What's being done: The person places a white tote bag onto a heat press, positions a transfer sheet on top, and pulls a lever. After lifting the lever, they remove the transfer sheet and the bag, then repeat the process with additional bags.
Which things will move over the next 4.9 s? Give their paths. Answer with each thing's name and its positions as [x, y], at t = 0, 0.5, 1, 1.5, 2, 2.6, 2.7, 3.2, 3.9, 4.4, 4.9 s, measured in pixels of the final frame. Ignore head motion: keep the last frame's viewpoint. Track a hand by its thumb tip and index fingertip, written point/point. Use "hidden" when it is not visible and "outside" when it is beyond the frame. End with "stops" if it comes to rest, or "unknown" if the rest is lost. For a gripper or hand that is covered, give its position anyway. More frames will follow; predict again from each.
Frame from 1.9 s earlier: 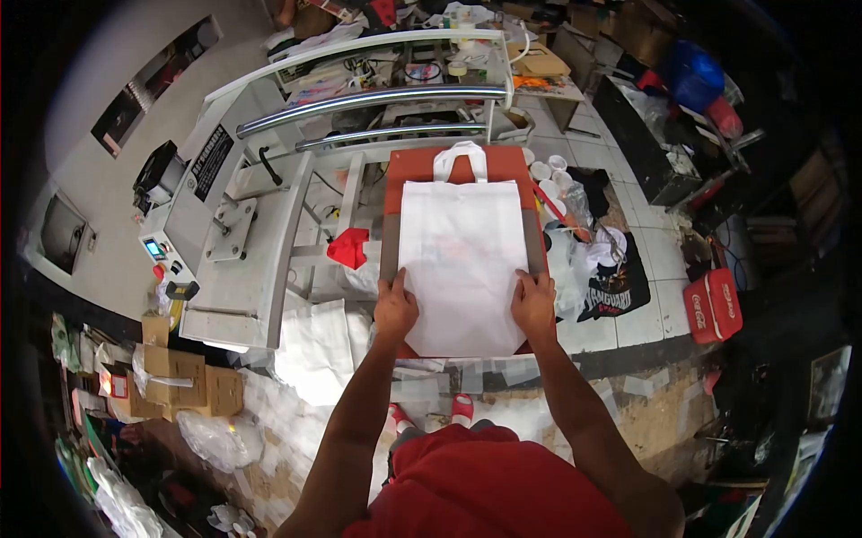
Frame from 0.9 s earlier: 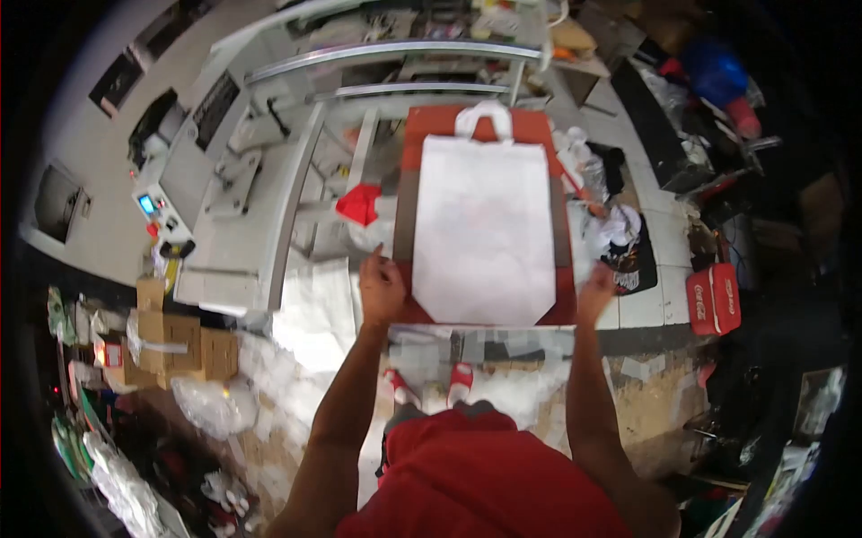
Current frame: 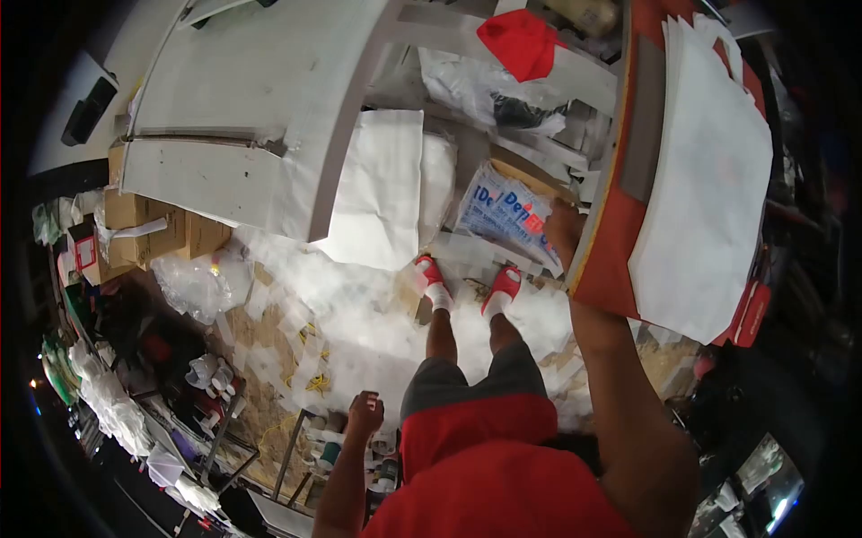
DepED logo transfer sheet: [519, 215] [552, 402] [719, 183] [725, 180] [729, 181] [726, 180] [726, 180] [726, 180] [726, 180] hidden hidden
sliding heat press head with control panel: [222, 94] [222, 94] [222, 94] [222, 94] [222, 94] [222, 94] [222, 94] outside outside [714, 99] [764, 162]
left hand: [378, 397]/[375, 393] [522, 393]/[523, 357] [726, 189]/[712, 154] [707, 216]/[720, 186] [711, 224]/[725, 194] [631, 305]/[645, 288] [491, 356]/[497, 344] [377, 444]/[377, 444] [305, 403]/[309, 401] [278, 339]/[281, 339] [214, 269]/[217, 258]
right hand: [554, 214]/[555, 204] [603, 402]/[599, 389] [809, 295]/[814, 286] [751, 257]/[761, 240] [753, 257]/[763, 241] [794, 283]/[804, 276] [800, 279]/[808, 271] unknown

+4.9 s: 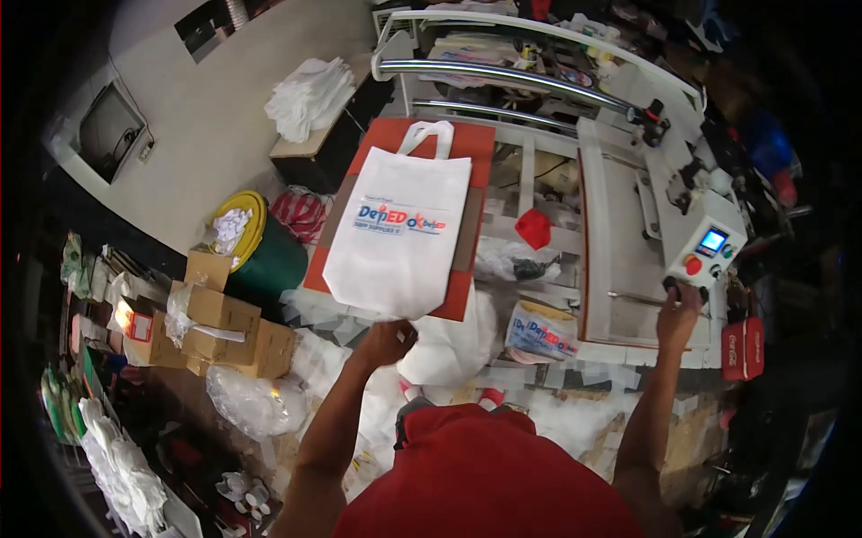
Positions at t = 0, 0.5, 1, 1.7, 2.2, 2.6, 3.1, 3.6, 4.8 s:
white tote bag: hidden hidden hidden hidden [438, 374] [442, 433] [387, 143] [403, 233] [402, 232]
DepED logo transfer sheet: [400, 219] [393, 216] [314, 237] hidden hidden hidden hidden hidden hidden
left hand: [414, 333]/[411, 330] [436, 233]/[430, 227] [288, 256]/[283, 261] [326, 411]/[321, 415] [348, 401]/[341, 394] [387, 382]/[385, 353] [292, 196]/[297, 173] [333, 243]/[336, 223] [370, 405]/[368, 404]
right hand: [672, 287]/[678, 280] [684, 286]/[687, 283] [638, 293]/[649, 293] [466, 346]/[474, 347] [473, 362]/[478, 364] [500, 417]/[522, 402] [443, 197]/[442, 187] [441, 255]/[443, 245] [581, 345]/[592, 351]

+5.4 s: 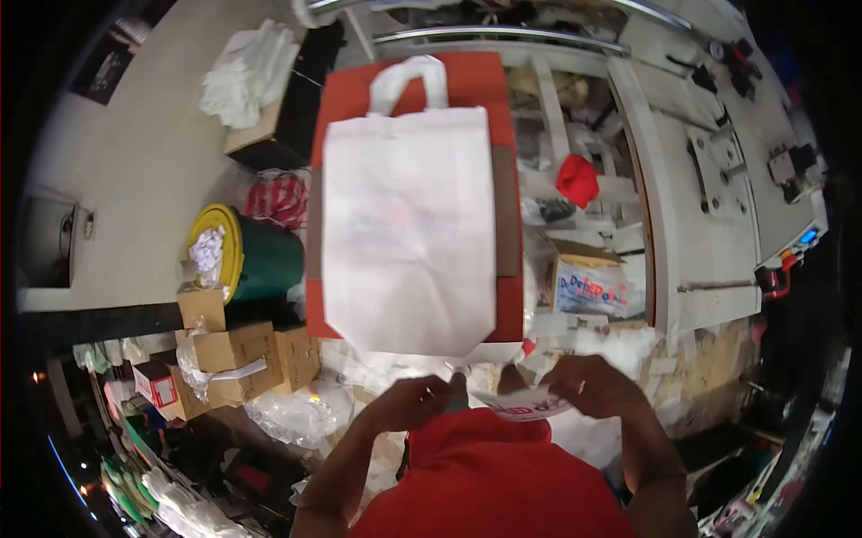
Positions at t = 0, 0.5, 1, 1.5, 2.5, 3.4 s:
DepED logo transfer sheet: [519, 401] [401, 220] [391, 225] stops
left hand: [437, 394]/[440, 385] [296, 251]/[295, 240] [343, 266]/[333, 238] [344, 266]/[331, 241] [332, 281]/[320, 254] [279, 326]/[262, 314]
right hand: [561, 379]/[551, 375] [451, 195]/[462, 185] [440, 263]/[448, 237] [439, 263]/[442, 239] [499, 296]/[508, 274] [736, 317]/[753, 311]

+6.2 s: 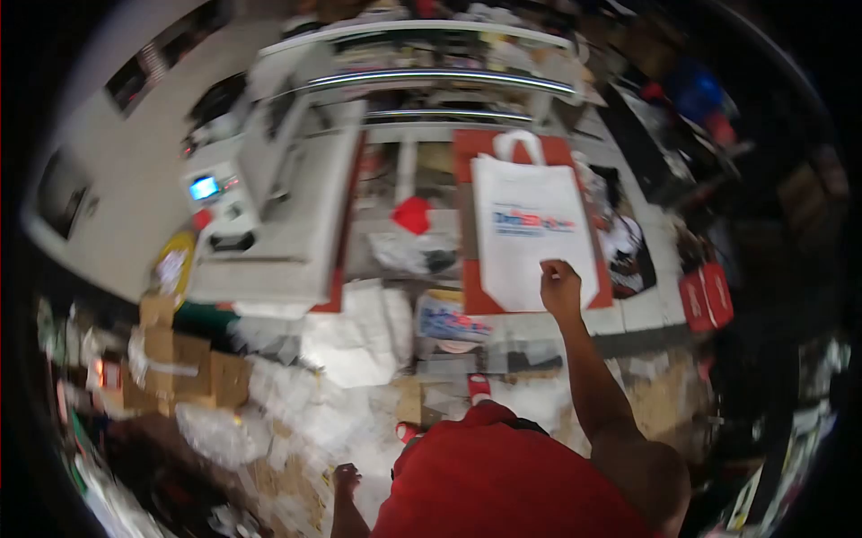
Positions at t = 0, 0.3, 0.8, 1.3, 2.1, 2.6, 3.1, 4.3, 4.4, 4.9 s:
white tote bag: [353, 334] [353, 334] [353, 334] [353, 334] [355, 343] [389, 394] [561, 88] [533, 235] stops
DepED logo transfer sheet: [533, 222] [536, 222] [531, 220] [452, 438] [420, 419] hidden hidden hidden hidden hidden
left hand: [362, 464]/[361, 464] [378, 413]/[379, 413] [401, 443]/[396, 446] [407, 448]/[407, 450] outside [336, 408]/[323, 397] [430, 135]/[425, 99] [491, 267]/[481, 258] [472, 283]/[463, 274] [407, 489]/[400, 488]
right hand: [546, 265]/[542, 260] [581, 209]/[581, 207] [567, 209]/[570, 209] [471, 367]/[470, 365] [387, 340]/[397, 336] [420, 361]/[419, 333] [677, 153]/[680, 135] [600, 262]/[606, 258] [613, 276]/[616, 278] [486, 317]/[489, 311]

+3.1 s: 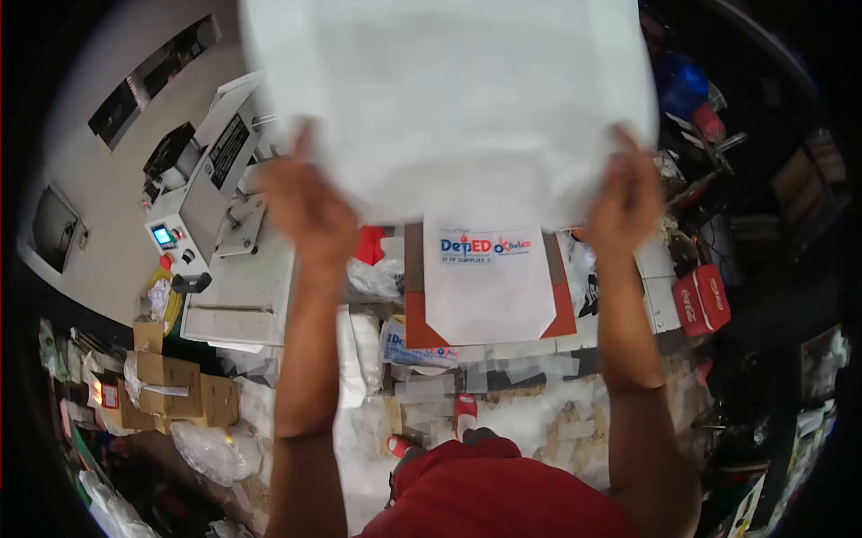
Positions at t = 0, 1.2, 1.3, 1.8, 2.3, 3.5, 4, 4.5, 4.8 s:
white tote bag: [451, 108] [486, 259] stops
DepED logo transfer sheet: hidden hidden hidden hidden [428, 350] [487, 245] stops
left hand: [304, 193]/[290, 159] [430, 301]/[420, 291] [409, 318]/[401, 309] [375, 509]/[370, 508] [348, 476]/[347, 475] [459, 276]/[454, 254] [457, 276]/[448, 254] [453, 275]/[443, 253] [383, 358]/[374, 343]
right hand: [605, 167]/[606, 141] [558, 286]/[565, 282] [578, 299]/[582, 300] [451, 342]/[455, 336] [448, 363]/[443, 358] [524, 273]/[529, 258] [524, 274]/[527, 259] [529, 270]/[533, 253] [519, 280]/[520, 271]

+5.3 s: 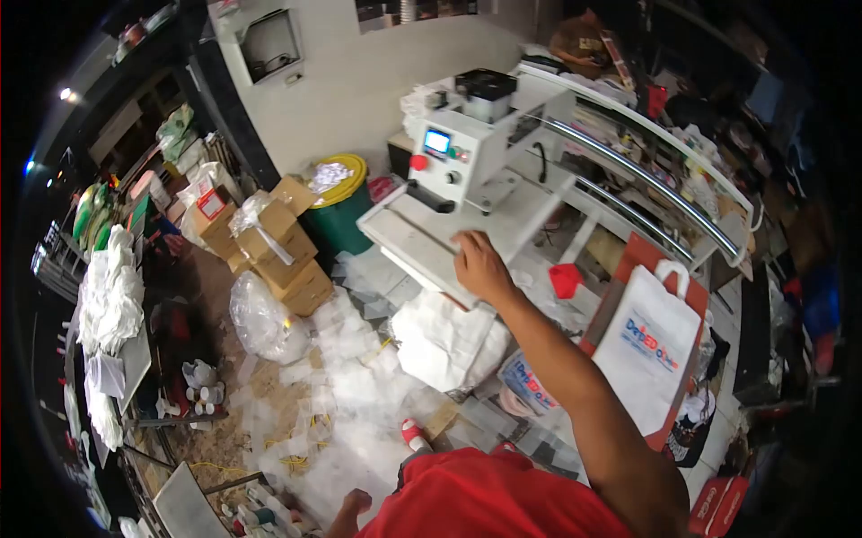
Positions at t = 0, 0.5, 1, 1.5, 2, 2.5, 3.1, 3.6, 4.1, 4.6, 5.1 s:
DepED logo transfer sheet: hidden hidden hidden [460, 219] [460, 219] [460, 219] [455, 216] [353, 220] hidden hidden hidden
sliding heat press head with control panel: [461, 175] [469, 177] [483, 185] [600, 253] [660, 311] [676, 327] [681, 343] stops
left hand: [368, 496]/[367, 497] [330, 463]/[331, 464] [333, 448]/[333, 447] [338, 411]/[339, 408] [375, 384]/[374, 384] [455, 254]/[457, 247] [467, 212]/[464, 213] [345, 245]/[343, 249] [352, 328]/[357, 328] [365, 221]/[368, 222] [301, 386]/[294, 386]
right hand: [467, 249]/[461, 237] [420, 196]/[418, 185] [439, 209]/[433, 195] [536, 270]/[550, 277] [630, 333]/[638, 338] [655, 350]/[663, 352] [666, 365]/[676, 362] [671, 369]/[680, 370] [638, 344]/[654, 344] [467, 367]/[464, 362] [468, 354]/[478, 360]

